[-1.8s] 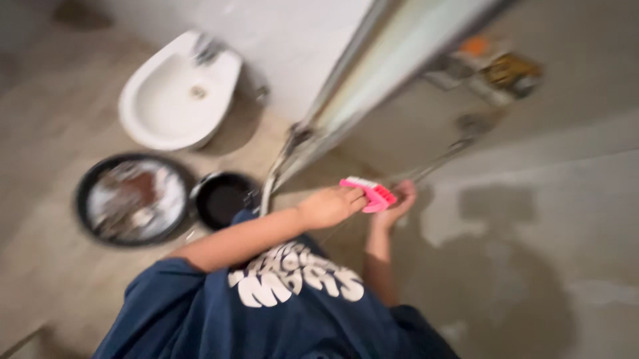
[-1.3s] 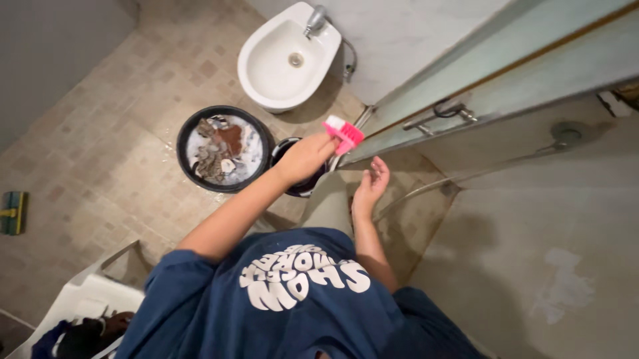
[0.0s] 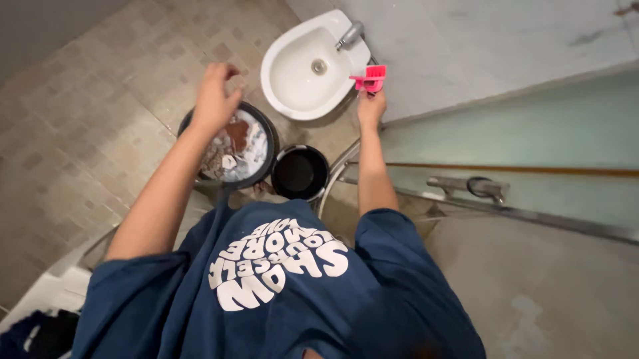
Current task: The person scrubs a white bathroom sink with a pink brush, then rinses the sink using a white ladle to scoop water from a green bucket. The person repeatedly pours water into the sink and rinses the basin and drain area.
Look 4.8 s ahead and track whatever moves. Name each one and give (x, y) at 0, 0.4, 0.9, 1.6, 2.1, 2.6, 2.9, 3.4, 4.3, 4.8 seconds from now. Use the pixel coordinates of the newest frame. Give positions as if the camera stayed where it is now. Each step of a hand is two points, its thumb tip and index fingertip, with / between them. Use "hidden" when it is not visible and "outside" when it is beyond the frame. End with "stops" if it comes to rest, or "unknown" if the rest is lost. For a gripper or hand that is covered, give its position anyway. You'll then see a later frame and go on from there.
pink scrub brush: (370, 79) (292, 30) outside (301, 22) (293, 47) (312, 45) (280, 77) (302, 99) (313, 72) (330, 79)
left hand: (240, 88)/(235, 72) (86, 21)/(76, 3) outside outside outside outside outside (298, 12)/(303, 10) (309, 3)/(313, 1) (310, 9)/(314, 7)
right hand: (362, 83)/(368, 79) (282, 38)/(288, 35) outside (291, 21)/(299, 24) (286, 47)/(292, 53) (304, 48)/(310, 54) (277, 70)/(277, 82) (290, 95)/(300, 101) (306, 74)/(311, 79) (320, 78)/(327, 81)

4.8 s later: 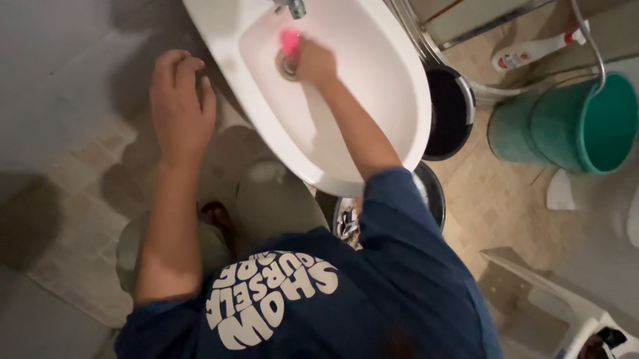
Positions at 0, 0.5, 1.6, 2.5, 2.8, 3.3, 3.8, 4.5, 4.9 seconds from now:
pink scrub brush: (291, 43) (267, 77) (216, 1) (323, 86) (327, 98) (332, 84) outside outside (398, 24)
left hand: (201, 84)/(197, 72) (210, 100)/(202, 88) (179, 106)/(169, 94) (180, 108)/(167, 98) (185, 109)/(174, 98) (190, 106)/(178, 91) (206, 97)/(196, 83) (208, 98)/(200, 84) (216, 101)/(208, 86)
right hand: (288, 65)/(294, 51) (270, 86)/(269, 66) (228, 22)/(236, 3) (338, 71)/(327, 76) (327, 109)/(333, 95) (334, 89)/(345, 78) outside (362, 3)/outside (394, 50)/(402, 38)

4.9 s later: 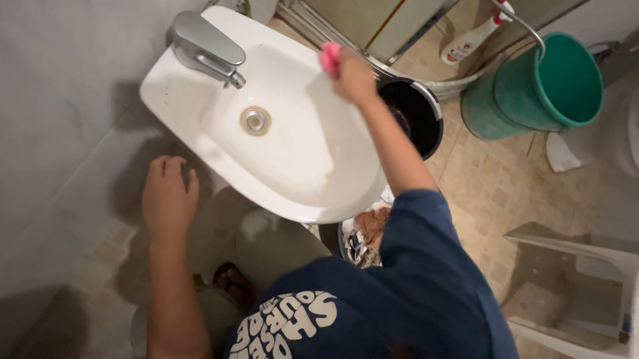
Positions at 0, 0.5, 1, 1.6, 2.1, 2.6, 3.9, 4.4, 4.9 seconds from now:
pink scrub brush: (332, 59) (279, 70) (311, 164) (278, 113) (241, 130) (314, 137) (368, 170) (364, 152) (342, 170)
left hand: (191, 172)/(181, 162) (201, 169)/(192, 159) (196, 172)/(186, 161) (188, 171)/(179, 160) (208, 166)/(202, 153) (253, 151)/(254, 142) (290, 150)/(291, 141) (294, 150)/(295, 141) (280, 150)/(277, 143)
right hand: (337, 80)/(339, 68) (274, 90)/(270, 83) (325, 164)/(319, 148) (277, 135)/(280, 122) (246, 130)/(248, 111) (304, 162)/(309, 154) (382, 172)/(370, 150) (369, 158)/(371, 152) (345, 179)/(346, 173)

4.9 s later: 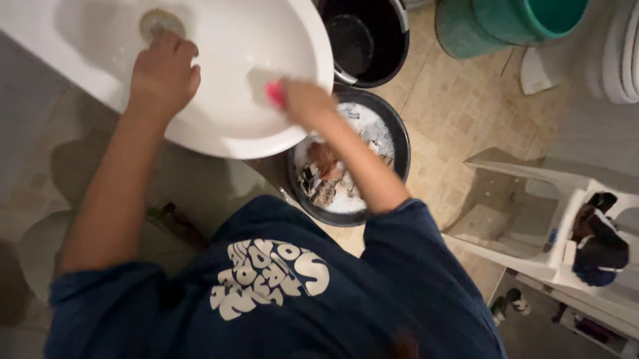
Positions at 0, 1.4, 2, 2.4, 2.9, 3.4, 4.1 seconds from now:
pink scrub brush: (277, 94) (252, 118) (257, 129) (231, 94) (195, 59) (197, 52) (157, 5)
left hand: (196, 69)/(191, 59) (142, 52)/(133, 37) (148, 56)/(142, 38) (149, 57)/(145, 39) (148, 53)/(140, 32) (143, 47)/(132, 28) (99, 55)/(83, 37)
right hand: (280, 105)/(283, 97) (244, 129)/(223, 119) (258, 140)/(237, 130) (242, 103)/(238, 96) (206, 67)/(199, 53) (205, 48)/(209, 40) (161, 31)/(153, 13)

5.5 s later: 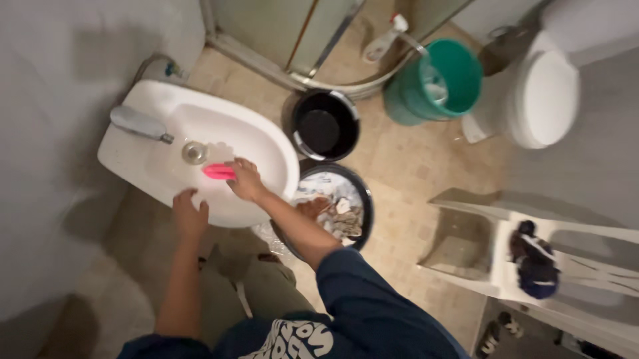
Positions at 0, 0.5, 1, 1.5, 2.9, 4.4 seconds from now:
pink scrub brush: (220, 172) (211, 161) stops
white plastic ladle: (435, 90) (435, 90) (435, 90) (435, 90) (439, 87) (412, 91)
metal shower hose with sprayer: (421, 51) (421, 51) (421, 51) (421, 51) (421, 51) (416, 64)
left hand: (204, 203)/(195, 190) (341, 328)/(342, 308) outside (625, 310)/(626, 295) (436, 91)/(421, 88) (422, 86)/(408, 86)
right hand: (229, 184)/(227, 165) (417, 284)/(414, 270) outside/(558, 356) outside (455, 93)/(452, 90) (428, 103)/(427, 101)

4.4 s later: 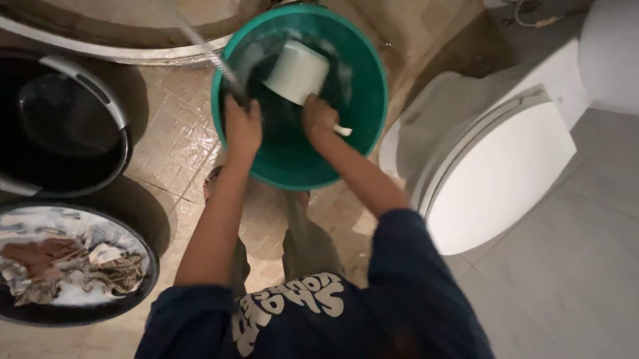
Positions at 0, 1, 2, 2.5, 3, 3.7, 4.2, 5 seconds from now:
white plastic ladle: (298, 74) (369, 189) hidden outside outside hidden hidden outside
metal shower hose with sprayer: (217, 62) (214, 8) (214, 8) (214, 8) hidden hidden hidden hidden
left hand: (256, 101)/(233, 89) (157, 354)/(150, 327) outside outside outside outside outside outside
right hand: (311, 109)/(316, 103) (377, 288)/(381, 277) outside outside outside unknown

